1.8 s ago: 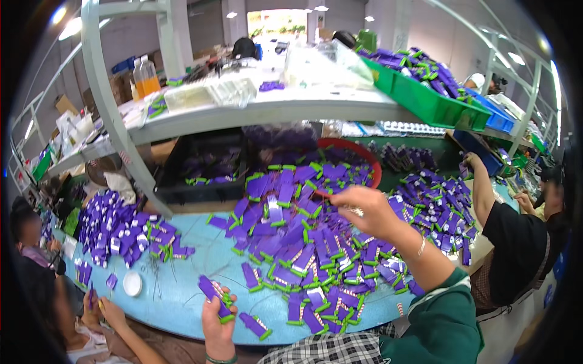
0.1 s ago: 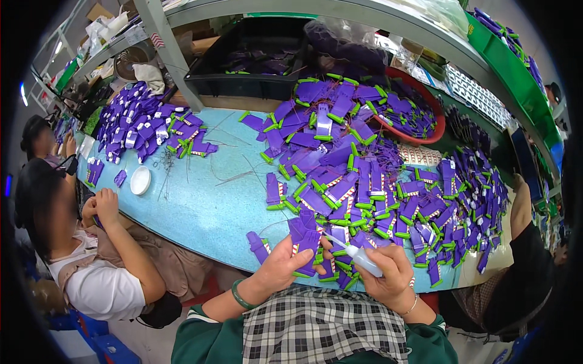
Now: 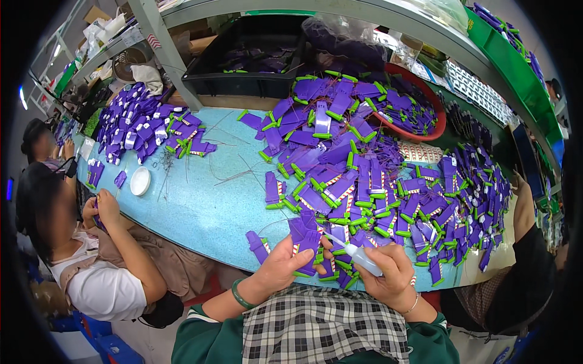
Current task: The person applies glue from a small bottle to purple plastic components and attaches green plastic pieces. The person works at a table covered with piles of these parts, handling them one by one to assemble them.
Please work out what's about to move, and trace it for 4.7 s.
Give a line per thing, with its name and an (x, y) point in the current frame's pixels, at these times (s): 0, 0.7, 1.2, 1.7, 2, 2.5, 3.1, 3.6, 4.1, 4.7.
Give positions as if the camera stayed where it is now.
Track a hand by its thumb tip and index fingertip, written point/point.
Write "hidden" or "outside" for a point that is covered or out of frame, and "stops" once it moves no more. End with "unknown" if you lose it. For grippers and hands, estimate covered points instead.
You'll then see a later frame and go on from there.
small glue bottle: (363, 259) (358, 259) (356, 261) (356, 268) (354, 266) (353, 269) stops
bunch of purple plastic wings: (305, 236) (305, 236) (304, 236) (307, 235) (309, 238) (307, 236) (307, 238) (309, 236) (297, 229) (291, 228)
left hand: (314, 249)/(323, 235) (313, 251)/(322, 237) (312, 253)/(321, 237) (311, 249)/(318, 235) (312, 251)/(319, 234) (313, 252)/(321, 235) (313, 253)/(321, 236) (315, 249)/(318, 231) (306, 244)/(312, 228) (302, 243)/(305, 226)
right hand: (356, 264)/(366, 250) (353, 263)/(361, 249) (350, 265)/(360, 251) (351, 269)/(359, 255) (349, 269)/(358, 255) (349, 272)/(356, 257) (348, 273)/(354, 259) stops

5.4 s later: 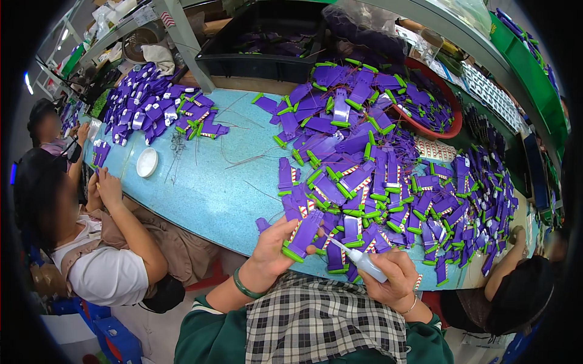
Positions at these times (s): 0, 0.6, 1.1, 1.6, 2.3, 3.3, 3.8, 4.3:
small glue bottle: (366, 265) (367, 263) (375, 261) (376, 263) (379, 264) (373, 259) (370, 259) (363, 262)
bunch of purple plastic wings: (302, 226) (226, 168) (193, 110) hidden hidden hidden hidden hidden
purple wing with green tip: hidden (239, 191) (239, 191) (220, 201) (251, 210) hidden hidden hidden
bunch of purple plastic wings: hidden hidden hidden hidden hidden (257, 190) (245, 196) (248, 204)
left hand: (292, 217)/(308, 204) (229, 174)/(230, 169) (199, 116)/(187, 101) (238, 215)/(233, 208) (249, 224)/(240, 212) (268, 202)/(260, 188) (250, 209)/(244, 201) (252, 213)/(244, 200)
right hand: (359, 268)/(370, 255) (360, 265)/(372, 253) (366, 265)/(379, 252) (368, 265)/(380, 253) (369, 266)/(383, 255) (366, 262)/(379, 250) (364, 263)/(374, 250) (355, 267)/(366, 254)

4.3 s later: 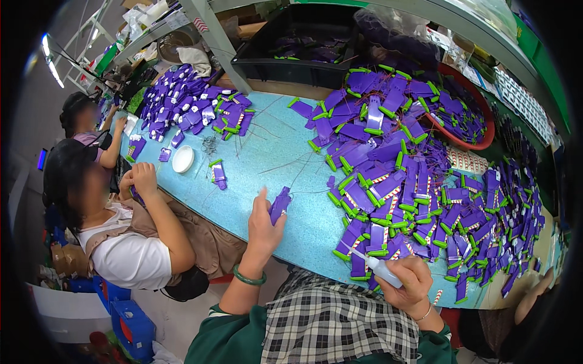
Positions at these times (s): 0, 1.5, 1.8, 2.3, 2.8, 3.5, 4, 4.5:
small glue bottle: (383, 271) (377, 264) (375, 265) (377, 266) (375, 264) (373, 267) stops
bunch of purple plastic wings: (279, 206) (332, 232) (336, 232) (324, 227) (323, 228) (328, 229) stops
left hand: (282, 215)/(275, 201) (339, 244)/(346, 232) (345, 241)/(348, 230) (331, 237)/(340, 217) (332, 239)/(339, 216) (338, 239)/(339, 216) (337, 242)/(347, 221) (339, 236)/(343, 220)
right hand: (376, 276)/(387, 264) (370, 267)/(380, 255) (368, 268)/(378, 256) (370, 269)/(380, 256) (368, 268)/(378, 256) (367, 271)/(376, 258) (364, 273)/(372, 259) (366, 274)/(373, 261)

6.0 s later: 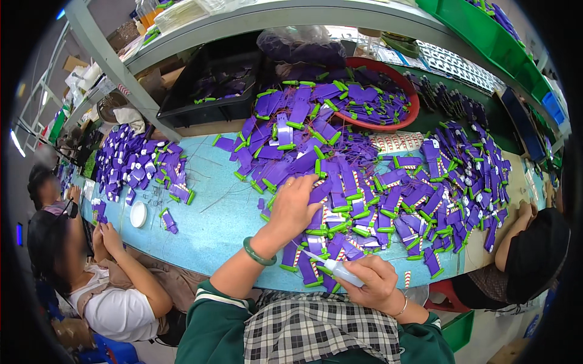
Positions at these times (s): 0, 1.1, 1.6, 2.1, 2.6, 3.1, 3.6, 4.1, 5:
small glue bottle: (343, 273) (353, 272) (350, 274) (346, 275) (345, 275) (335, 273) (327, 260) (323, 260) (323, 266)
bunch of purple plastic wings: (318, 192) (249, 193) (275, 213) (257, 225) (280, 232) (267, 238) (285, 247) stops
left hand: (317, 203)/(315, 181) (261, 203)/(256, 197) (272, 228)/(270, 213) (269, 229)/(265, 219) (289, 242)/(276, 226) (279, 246)/(273, 233) (293, 255)/(296, 242) stops
right hand: (337, 275)/(345, 262) (344, 276)/(353, 263) (343, 278)/(352, 266) (339, 278)/(347, 264) (338, 280)/(346, 266) (329, 277)/(334, 264) (324, 265)/(327, 250) (321, 265)/(323, 249) (321, 270)/(322, 257)

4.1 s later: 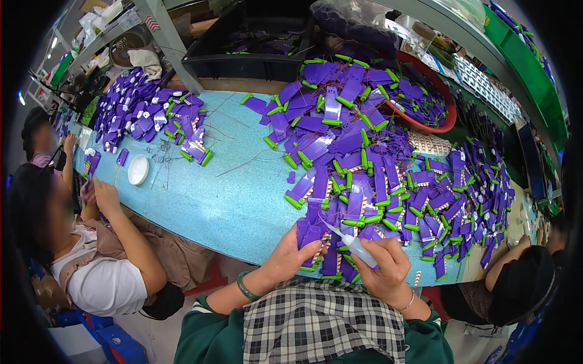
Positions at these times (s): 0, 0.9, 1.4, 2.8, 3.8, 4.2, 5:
small glue bottle: (359, 250) (358, 256) (352, 261) (349, 265) (350, 267) (348, 266) (357, 257)
bunch of purple plastic wings: (313, 231) (315, 231) (309, 228) (306, 222) (297, 223) stops
left hand: (320, 242)/(321, 226) (321, 242)/(320, 225) (318, 238)/(315, 215) (315, 235)/(310, 213) (309, 231)/(301, 210) (310, 235)/(303, 215) (311, 239)/(309, 221)
right hand: (353, 254)/(364, 239) (353, 260)/(362, 247) (348, 263)/(354, 252) (344, 268)/(352, 254) (345, 270)/(352, 257) (344, 269)/(352, 256) (351, 260)/(361, 247)

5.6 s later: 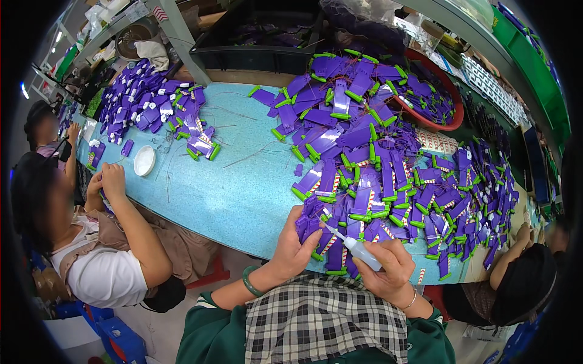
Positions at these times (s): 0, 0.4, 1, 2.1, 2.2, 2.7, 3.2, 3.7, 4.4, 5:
small glue bottle: (362, 253) (368, 254) (382, 251) (401, 267) (398, 269) (393, 270) (405, 277) (383, 272) (354, 262) (361, 242)
bunch of purple plastic wings: (311, 220) (270, 178) (216, 94) hidden hidden hidden hidden hidden hidden hidden
bunch of purple plastic wings: hidden hidden hidden (300, 213) (318, 243) (290, 212) (339, 268) (280, 219) (272, 228) (328, 237)
left hand: (320, 232)/(314, 208) (280, 186)/(275, 172) (241, 101)/(224, 87) (308, 224)/(307, 214) (319, 251)/(316, 240) (295, 227)/(285, 208) (336, 282)/(338, 264) (278, 239)/(273, 224) (276, 237)/(270, 220) (333, 254)/(338, 226)
right hand: (355, 259)/(365, 243) (359, 257)/(372, 242) (372, 256)/(387, 242) (388, 270)/(408, 260) (386, 271)/(407, 261) (383, 272)/(401, 262) (390, 277)/(414, 270) (372, 272)/(391, 264) (346, 266)/(357, 253) (348, 247)/(361, 230)

